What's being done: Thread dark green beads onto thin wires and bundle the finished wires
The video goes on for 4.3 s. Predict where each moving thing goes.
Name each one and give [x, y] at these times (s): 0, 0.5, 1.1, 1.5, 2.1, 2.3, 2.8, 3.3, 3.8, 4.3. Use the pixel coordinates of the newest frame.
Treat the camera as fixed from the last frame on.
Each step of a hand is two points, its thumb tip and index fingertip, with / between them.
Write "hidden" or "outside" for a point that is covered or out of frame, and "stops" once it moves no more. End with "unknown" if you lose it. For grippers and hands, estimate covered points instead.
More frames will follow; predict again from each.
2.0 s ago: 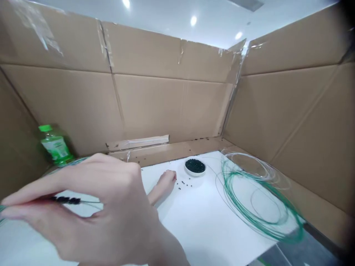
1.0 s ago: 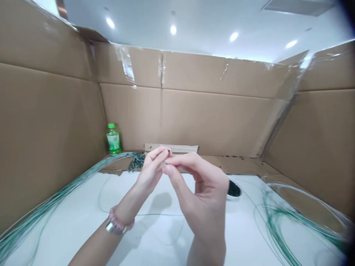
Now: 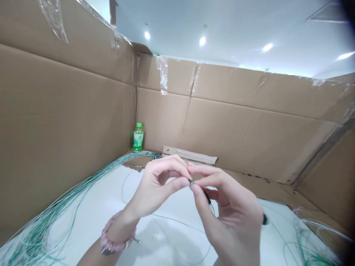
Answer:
thin green wire with dark beads: [207, 197] [204, 207] [201, 202] [189, 187] [189, 187] [189, 186] [188, 185] [190, 180] [203, 191] [203, 192]
dark green bead: [191, 182] [187, 191] [183, 188] [187, 184] [186, 183] [187, 183] [186, 184] [188, 178] [189, 179] [189, 181]
left hand: [192, 179]/[192, 184] [180, 187]/[186, 192] [177, 185]/[182, 191] [184, 181]/[188, 185] [182, 181]/[187, 184] [181, 181]/[186, 185] [182, 182]/[186, 185] [184, 177]/[185, 181] stops
right hand: [194, 187]/[192, 194] [195, 193]/[190, 204] [190, 191]/[183, 197] [190, 187]/[188, 193] [189, 189]/[188, 193] [190, 188]/[188, 193] [189, 188]/[187, 190] [190, 185]/[190, 182] [192, 184]/[190, 185] [196, 184]/[191, 187]

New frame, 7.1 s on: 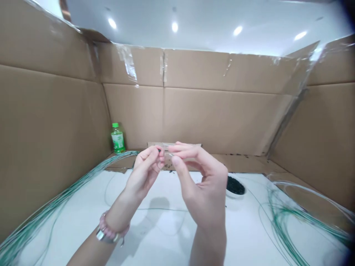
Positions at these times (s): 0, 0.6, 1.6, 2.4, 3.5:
thin green wire with dark beads: [170, 154] [149, 168] [152, 172] [164, 185] [150, 168]
dark green bead: hidden [140, 166] [146, 171] [152, 171] [149, 167]
right hand: [175, 160]/[170, 163] [153, 174]/[146, 179] [154, 177]/[148, 183] [158, 176]/[150, 180] [150, 170]/[148, 166]

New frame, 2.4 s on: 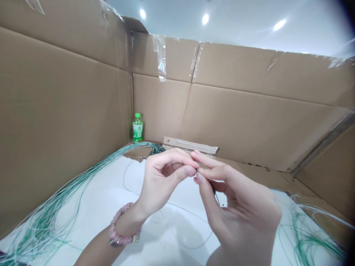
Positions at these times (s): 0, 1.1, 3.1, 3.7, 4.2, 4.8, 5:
thin green wire with dark beads: [213, 189] [191, 167] [205, 164] [182, 168] [201, 192] [201, 188] [202, 189]
dark green bead: [197, 171] [190, 165] hidden hidden hidden hidden hidden
left hand: [198, 165]/[202, 170] [186, 163]/[187, 169] [190, 145]/[191, 150] [182, 160]/[178, 165] [184, 165]/[183, 165] stops
right hand: [199, 177]/[197, 181] [190, 169]/[192, 165] [205, 168]/[206, 174] [185, 172]/[183, 180] [186, 172]/[184, 181] [187, 172]/[186, 176] [189, 174]/[186, 179]

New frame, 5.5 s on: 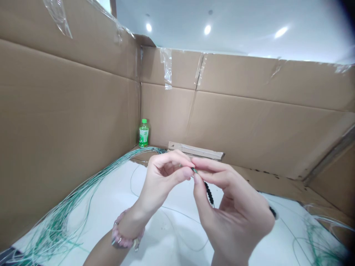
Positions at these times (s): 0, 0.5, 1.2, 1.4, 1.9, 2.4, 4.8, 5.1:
thin green wire with dark beads: [209, 194] [194, 175] [190, 174] [190, 174] [205, 186] [189, 171] [228, 184] [220, 170]
left hand: [193, 170]/[195, 170] [190, 176]/[193, 177] [190, 168]/[191, 173] [192, 166]/[191, 172] [189, 168]/[191, 172] [182, 169]/[191, 170] unknown
right hand: [199, 179]/[198, 186] [192, 177]/[193, 186] [192, 175]/[190, 178] [194, 174]/[191, 175] [196, 175]/[191, 180] [192, 174]/[188, 176] [212, 169]/[210, 178] [222, 174]/[221, 177]

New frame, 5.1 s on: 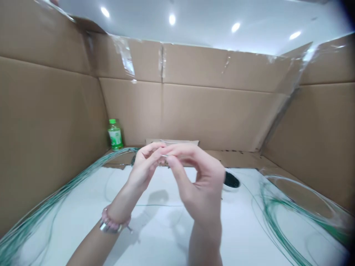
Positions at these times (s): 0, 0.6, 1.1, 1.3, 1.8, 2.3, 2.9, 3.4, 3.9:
thin green wire with dark beads: [165, 156] [161, 174] [158, 174] [156, 174] [158, 175] [150, 166] [161, 172] [147, 161] [151, 164]
dark green bead: hidden [139, 158] [138, 159] [137, 159] [142, 160] [148, 165] [148, 160] [145, 159] [150, 163]
left hand: [162, 148]/[164, 150] [142, 155]/[144, 158] [140, 158]/[141, 161] [140, 158]/[142, 161] [144, 160]/[145, 160] [151, 164]/[149, 164] [146, 160]/[145, 164] [144, 158]/[144, 163] [140, 155]/[139, 162]
right hand: [169, 159]/[164, 162] [153, 165]/[145, 166] [150, 165]/[141, 164] [150, 165]/[139, 165] [152, 169]/[141, 168] [156, 167]/[147, 171] [151, 165]/[148, 167] [150, 164]/[144, 165] [150, 167]/[147, 171]

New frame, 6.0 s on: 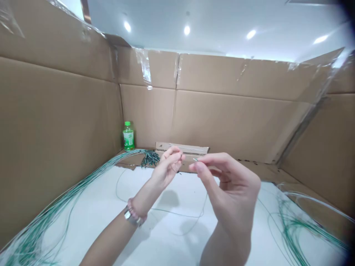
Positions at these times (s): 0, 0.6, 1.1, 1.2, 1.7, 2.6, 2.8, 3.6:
thin green wire with dark beads: [197, 160] [178, 188] [177, 189] [177, 190] [177, 190] [178, 185] [167, 170] [178, 188]
dark green bead: hidden [156, 165] [159, 169] [158, 169] [159, 169] [162, 169] stops
left hand: [180, 148]/[179, 150] [158, 162]/[151, 153] [163, 170]/[149, 162] [163, 172]/[148, 163] [161, 168]/[148, 166] [165, 169]/[154, 170] [165, 170]/[155, 168] [166, 169]/[158, 167]
right hand: [195, 164]/[195, 165] [171, 173]/[166, 179] [172, 173]/[165, 181] [171, 173]/[165, 182] [170, 173]/[165, 180] [170, 173]/[163, 178] [170, 174]/[165, 176] [171, 175]/[164, 180]

